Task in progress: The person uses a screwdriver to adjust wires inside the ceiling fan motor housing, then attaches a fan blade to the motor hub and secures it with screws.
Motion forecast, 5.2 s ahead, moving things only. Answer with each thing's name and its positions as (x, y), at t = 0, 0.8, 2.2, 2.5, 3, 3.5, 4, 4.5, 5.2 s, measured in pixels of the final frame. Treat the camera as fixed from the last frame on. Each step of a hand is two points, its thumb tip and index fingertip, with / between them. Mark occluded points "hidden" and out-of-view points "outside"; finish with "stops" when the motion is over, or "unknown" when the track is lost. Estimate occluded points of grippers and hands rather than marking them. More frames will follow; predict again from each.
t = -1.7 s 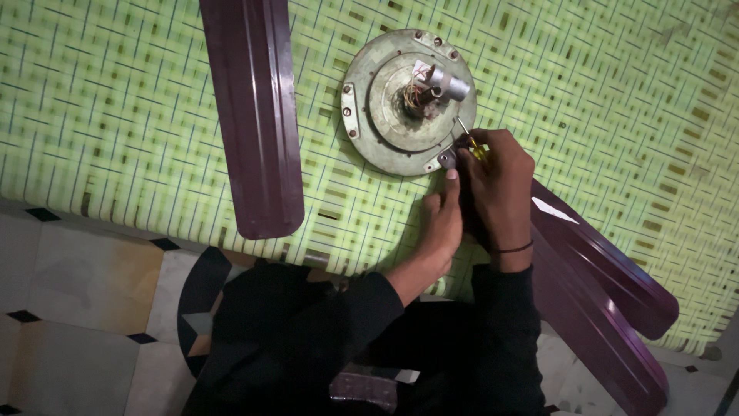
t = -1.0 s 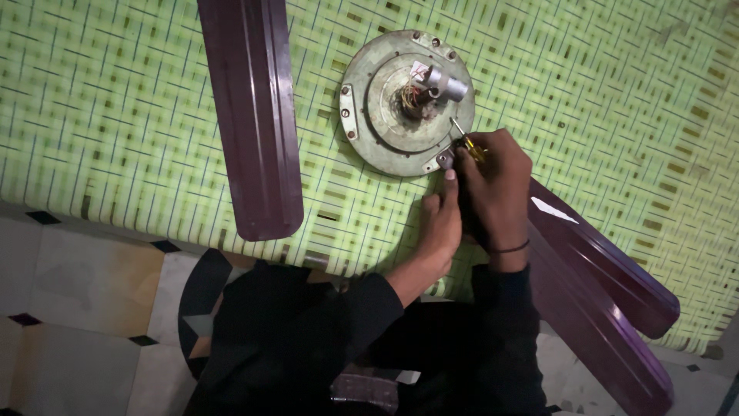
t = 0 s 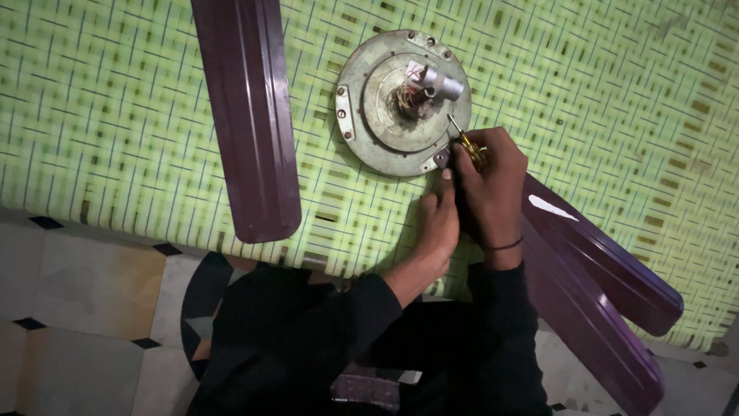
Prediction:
yellow-handled screwdriver: (468, 143) (468, 142) (484, 140) (494, 148) (497, 160) (491, 162) (484, 160) (483, 152) (490, 155)
maroon fan blade: (552, 287) (526, 263) (522, 258) (519, 258) (522, 259) stops
left hand: (447, 174)/(455, 207) (446, 171)/(454, 214) (464, 186)/(446, 138) (456, 187)/(441, 140) (454, 188)/(441, 143) (455, 186)/(442, 142) (435, 183)/(445, 142) stops
right hand: (457, 146)/(466, 139) (458, 151)/(465, 140) (478, 150)/(486, 135) (495, 155)/(506, 140) (490, 166)/(497, 154) (491, 181)/(482, 155) (483, 174)/(498, 157) (491, 151)/(501, 144) (484, 152)/(516, 160)

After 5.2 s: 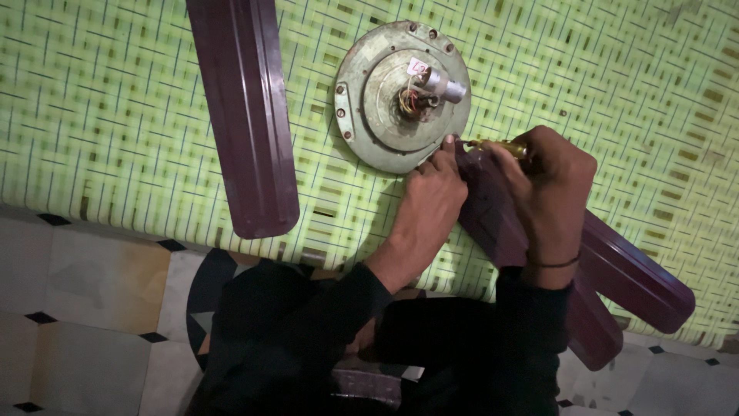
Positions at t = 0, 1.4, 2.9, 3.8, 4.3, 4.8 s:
yellow-handled screwdriver: (494, 148) (490, 141) (483, 148) (483, 149) (487, 141) (475, 153)
left hand: (440, 181)/(448, 139) (433, 180)/(442, 137) (446, 188)/(430, 140) stops
right hand: (488, 146)/(521, 154) (510, 139)/(516, 127) (487, 154)/(505, 144) (484, 152)/(506, 149) (491, 152)/(504, 131) (488, 149)/(511, 171)

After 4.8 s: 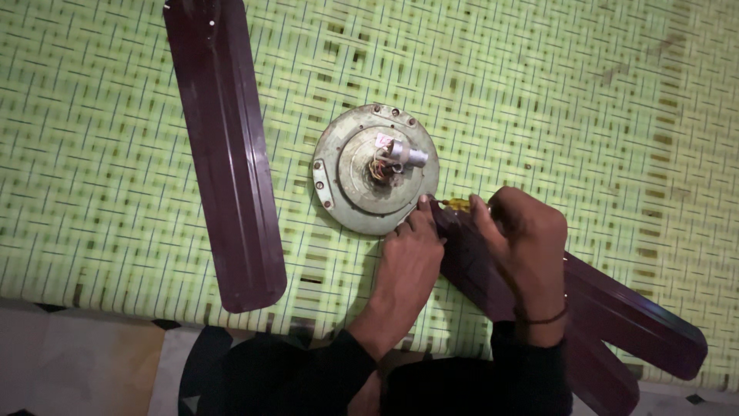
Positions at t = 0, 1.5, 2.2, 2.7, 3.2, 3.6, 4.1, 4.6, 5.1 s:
left hand: (435, 242)/(419, 197) (428, 234)/(420, 194) (437, 235)/(419, 195) (423, 235)/(420, 193) (432, 239)/(422, 196) (438, 237)/(420, 193) (440, 243)/(422, 196) (434, 246)/(421, 196) (419, 255)/(422, 196)
right hand: (472, 200)/(498, 219) (471, 203)/(479, 184) (472, 195)/(493, 213) (448, 222)/(460, 213) (472, 221)/(473, 197) (473, 221)/(474, 196) (462, 206)/(486, 211) (464, 200)/(470, 186) (470, 206)/(482, 200)

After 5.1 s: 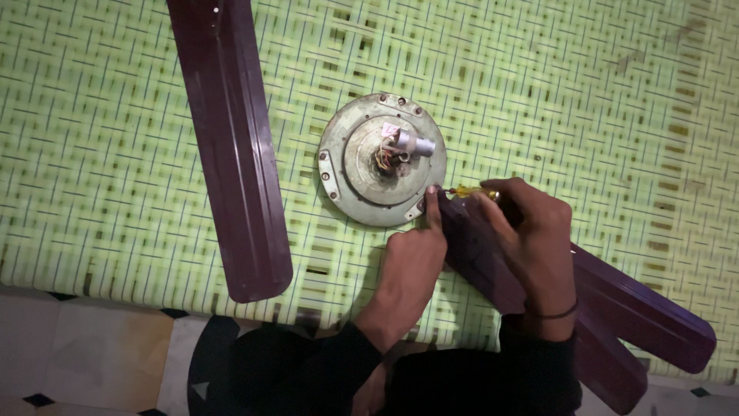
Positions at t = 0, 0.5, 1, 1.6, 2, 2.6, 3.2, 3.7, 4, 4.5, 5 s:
left hand: (424, 247)/(428, 188) (425, 250)/(429, 190) (426, 244)/(431, 190) (450, 266)/(433, 190) (451, 263)/(432, 191) (457, 282)/(421, 208) (429, 215)/(441, 216) (440, 214)/(444, 250) (461, 230)/(454, 240) (466, 245)/(454, 228) (460, 238)/(439, 229)
right hand: (477, 199)/(489, 192) (472, 195)/(486, 192) (489, 193)/(490, 176) (483, 186)/(503, 183) (485, 193)/(494, 172) (486, 190)/(496, 173) (482, 195)/(490, 175) stops

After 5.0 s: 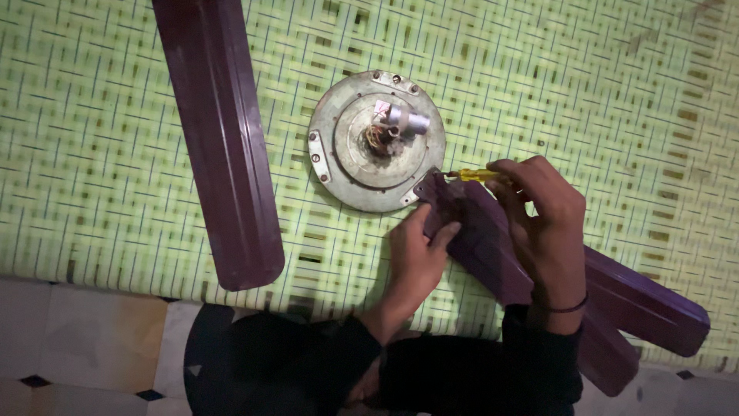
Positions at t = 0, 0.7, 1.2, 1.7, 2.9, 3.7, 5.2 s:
yellow-handled screwdriver: (477, 176) (476, 173) (475, 174) (473, 174) (469, 174) (471, 180) (464, 186)
maroon fan blade: (535, 284) (523, 297) (534, 297) (565, 311) (553, 328) (559, 323) (561, 323)
left hand: (458, 223)/(437, 214) (434, 206)/(438, 215) (437, 208)/(443, 219) (437, 212)/(438, 204) (431, 211)/(430, 183) (435, 209)/(433, 183) (435, 206)/(434, 184)
right hand: (490, 185)/(493, 164) (483, 179)/(493, 163) (479, 183)/(495, 168) (477, 183)/(483, 158) (489, 186)/(487, 156) (468, 179)/(482, 164) (470, 186)/(508, 215)

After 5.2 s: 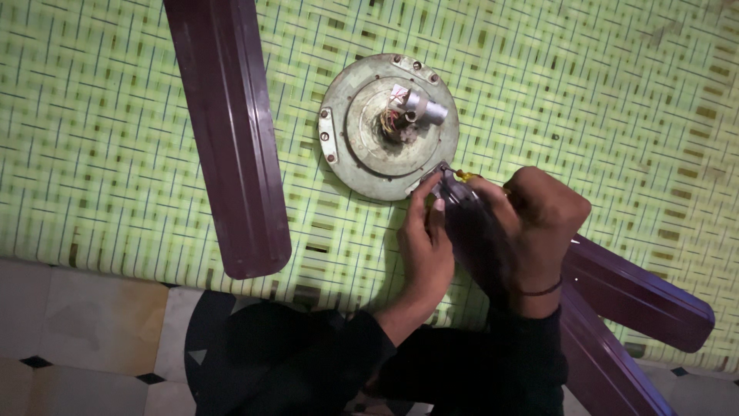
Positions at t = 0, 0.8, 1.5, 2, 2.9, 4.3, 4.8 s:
yellow-handled screwdriver: (470, 178) (480, 172) (477, 168) (475, 166) (485, 165) (485, 163) (478, 172)
right hand: (476, 179)/(514, 209) (495, 174)/(485, 168) (491, 171)/(499, 158) (489, 172)/(496, 159) (504, 159)/(511, 149) (506, 155)/(518, 151) (485, 167)/(506, 181)

